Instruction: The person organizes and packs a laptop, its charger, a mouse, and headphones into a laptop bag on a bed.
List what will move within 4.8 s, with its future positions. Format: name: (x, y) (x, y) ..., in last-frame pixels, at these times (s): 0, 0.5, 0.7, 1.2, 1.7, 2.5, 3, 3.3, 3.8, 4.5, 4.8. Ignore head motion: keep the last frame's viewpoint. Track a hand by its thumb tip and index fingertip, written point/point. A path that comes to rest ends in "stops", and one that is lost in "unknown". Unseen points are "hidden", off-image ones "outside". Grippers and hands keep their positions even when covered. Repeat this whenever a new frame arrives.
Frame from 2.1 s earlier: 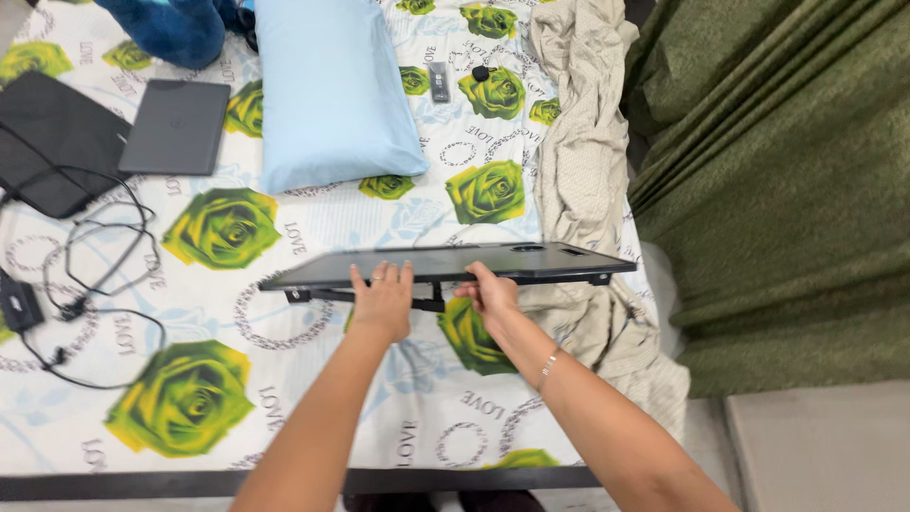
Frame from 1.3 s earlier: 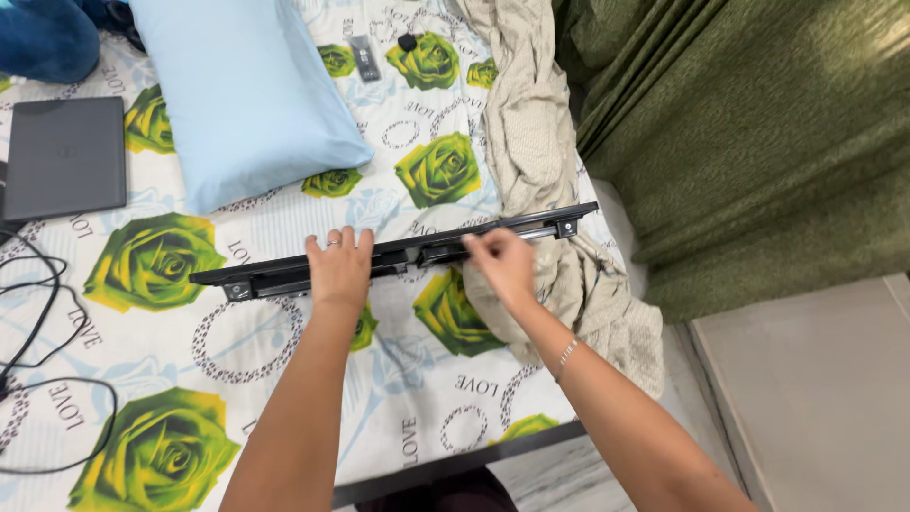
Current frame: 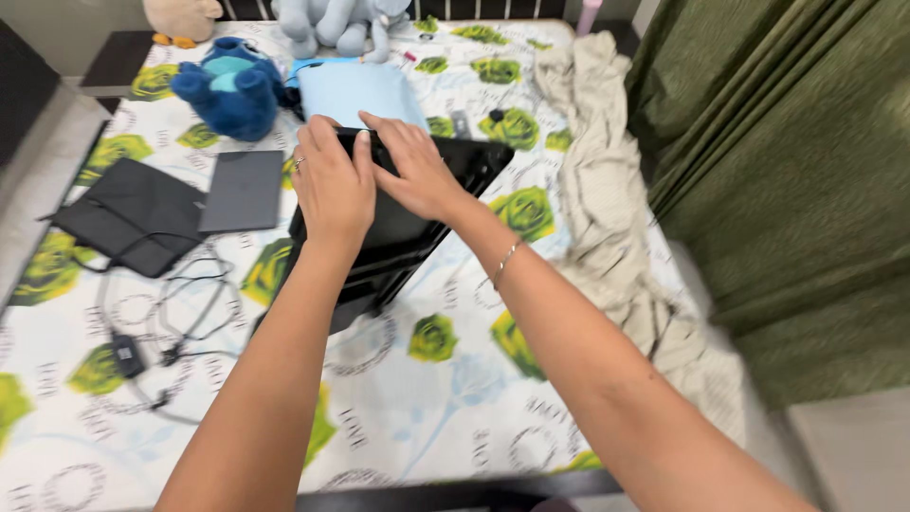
black folding lap table: (391, 228) (320, 272) (305, 275) (266, 293) (59, 254) outside outside outside outside outside outside
left hand: (369, 137)/(335, 132) (219, 213)/(199, 203) (183, 225)/(164, 217) (116, 324)/(129, 261) outside outside outside outside outside outside outside
right hand: (366, 168)/(364, 117) (313, 206)/(338, 176) (281, 212)/(315, 188) (158, 274)/(193, 243) outside outside outside outside outside outside outside

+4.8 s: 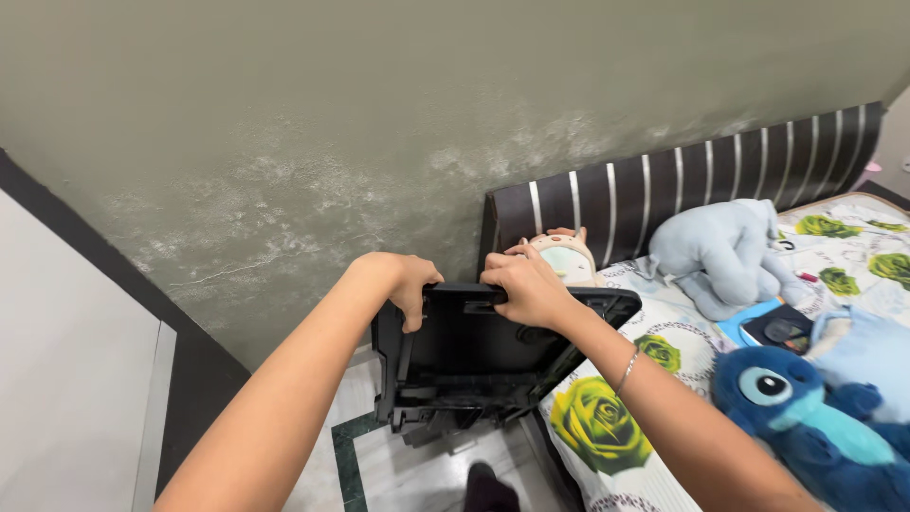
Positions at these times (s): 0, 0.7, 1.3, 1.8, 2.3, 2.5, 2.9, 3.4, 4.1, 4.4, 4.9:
black folding lap table: (481, 353) (436, 300) (445, 283) (451, 279) (446, 257) (440, 265) stops
blue Stitch plush toy: (810, 434) (810, 434) (810, 434) (810, 434) (810, 434) (810, 434) (810, 434) (810, 434) (810, 434) (810, 434) (820, 461)
left hand: (403, 332)/(424, 307) (373, 255)/(387, 230) (382, 238)/(385, 219) (385, 230)/(403, 195) (405, 229)/(421, 205) (417, 235)/(435, 211) (536, 282)/(555, 265) outside outside/(845, 504) (844, 491)/(851, 483) (872, 434)/(876, 427)
right hand: (497, 305)/(489, 288) (430, 235)/(418, 224) (430, 212)/(424, 200) (435, 200)/(439, 190) (429, 244)/(434, 201) (441, 262)/(454, 224) (567, 305)/(594, 276) outside outside outside outside

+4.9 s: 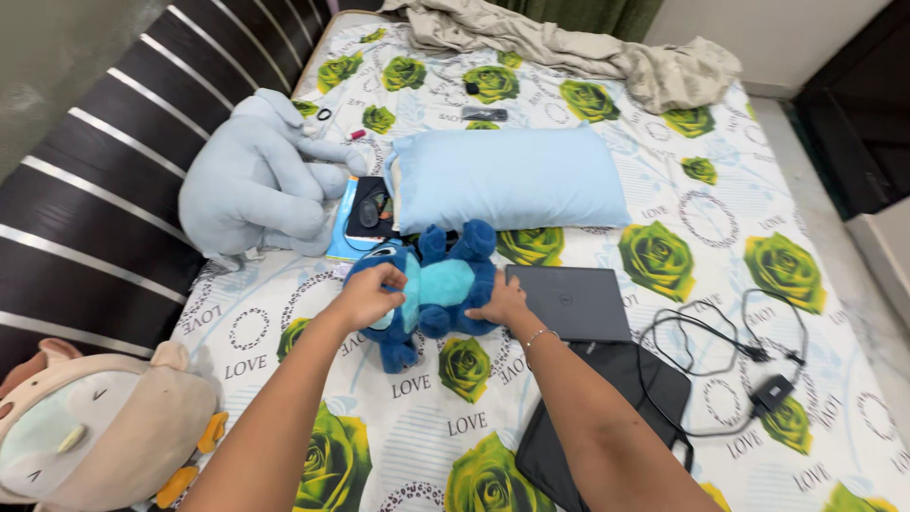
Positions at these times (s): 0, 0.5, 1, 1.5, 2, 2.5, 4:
blue Stitch plush toy: (427, 292) (427, 279) (395, 249) (248, 185) (206, 274) (190, 273) (214, 278)
left hand: (403, 298)/(403, 283) (377, 289)/(376, 278) (342, 246)/(307, 236) (95, 162)/(129, 190) (122, 273)/(121, 279) (120, 235)/(64, 209) (584, 306)/(584, 302)
right hand: (467, 315)/(501, 267) (464, 302)/(482, 274) (387, 184)/(405, 168) (237, 179)/(243, 142) (230, 277)/(251, 268) (201, 260)/(222, 256) (682, 366)/(679, 361)

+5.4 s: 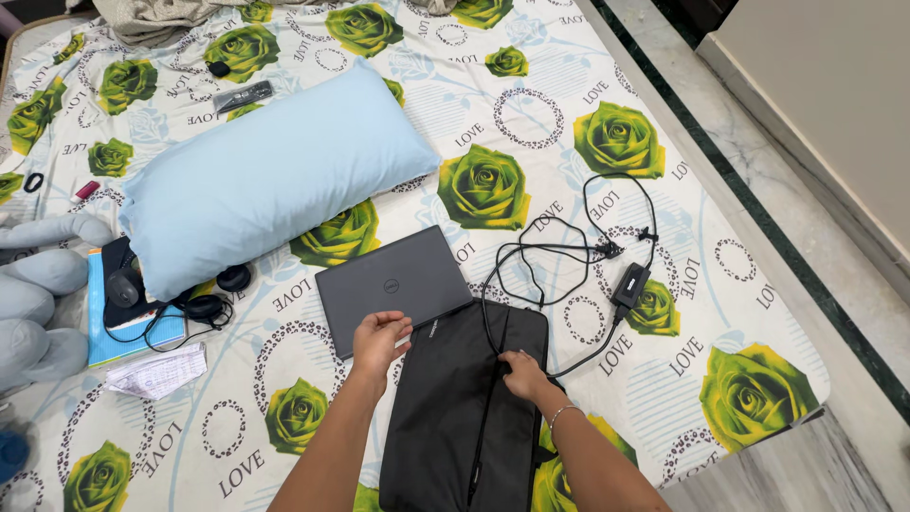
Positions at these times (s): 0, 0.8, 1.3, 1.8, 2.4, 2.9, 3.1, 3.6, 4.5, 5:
black laptop charger with cable: (583, 277) (589, 261) (246, 363) (135, 359) outside outside outside outside outside outside
left hand: (400, 321)/(399, 315) (321, 319)/(323, 310) outside outside unknown
right hand: (506, 378)/(500, 360) (524, 260)/(525, 276) unknown

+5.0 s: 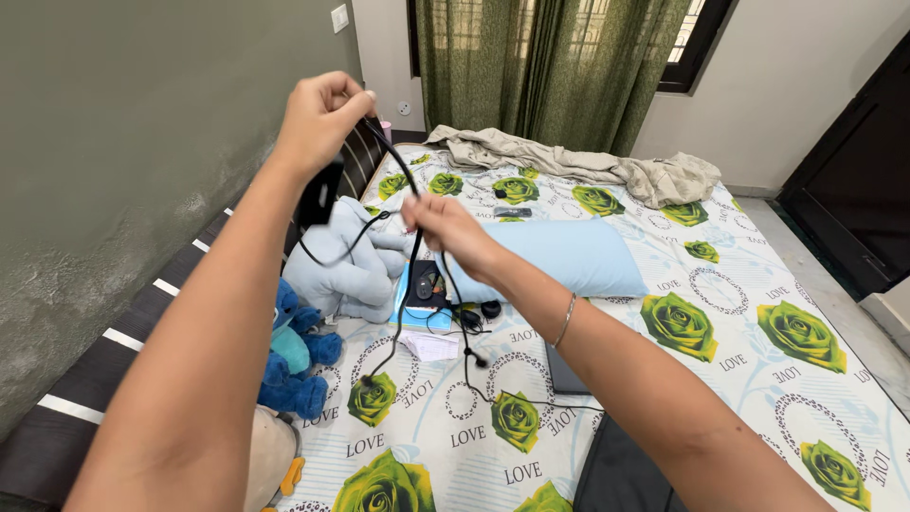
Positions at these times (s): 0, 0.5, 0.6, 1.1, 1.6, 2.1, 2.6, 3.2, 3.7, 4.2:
black laptop charger with cable: (370, 220) (450, 263) (451, 262) (468, 264) (425, 268) (474, 254) (473, 247) (425, 299) (434, 291) (412, 293)
left hand: (369, 100)/(363, 110) (444, 219)/(430, 205) (450, 216)/(433, 194) (438, 220)/(440, 244) (418, 208)/(433, 225) (461, 255)/(462, 264) (423, 220)/(417, 248) (413, 214)/(407, 242) (429, 220)/(420, 247) (413, 209)/(406, 237)
right hand: (407, 201)/(412, 228) (430, 182)/(424, 200) (442, 173)/(435, 196) (452, 174)/(446, 185) (459, 135)/(462, 109) (474, 26)/(497, 1) (569, 81)/(563, 81) (506, 86)/(515, 63) (510, 80)/(518, 71) (510, 119)/(528, 112)

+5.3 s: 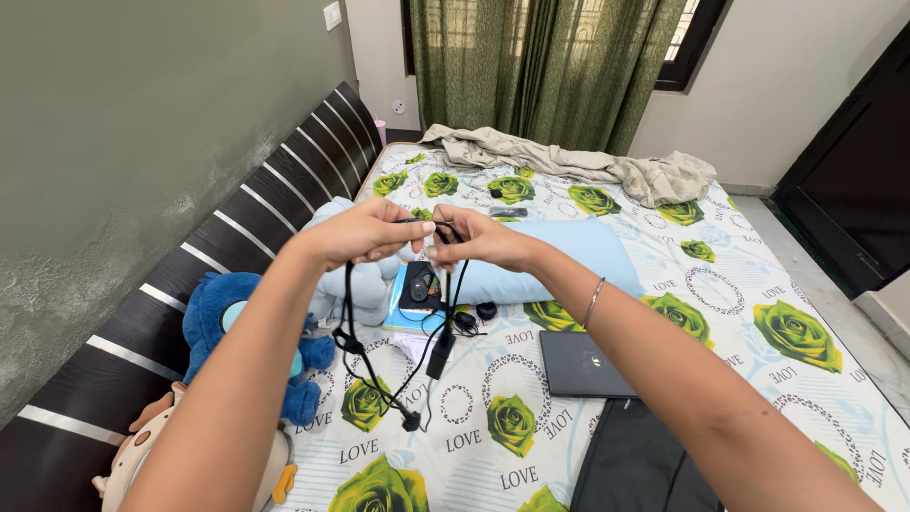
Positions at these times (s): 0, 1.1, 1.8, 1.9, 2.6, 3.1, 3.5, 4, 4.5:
black laptop charger with cable: (412, 327) (474, 267) (488, 239) (496, 232) (477, 244) (475, 265) (480, 259) (443, 249) (476, 246)
left hand: (428, 229)/(409, 249) (342, 269)/(335, 289) (385, 155)/(395, 172) (366, 150)/(376, 169) (427, 229)/(437, 237) (481, 301)/(471, 284) (474, 295)/(460, 271) (431, 277)/(423, 250) (409, 233)/(413, 222)
right hand: (432, 254)/(431, 244) (522, 194)/(525, 200) (497, 227)/(507, 254) (512, 224)/(522, 243) (554, 120)/(543, 164) (555, 150)/(537, 183) (533, 190)/(539, 189) (462, 281)/(448, 200) (491, 239)/(494, 224)

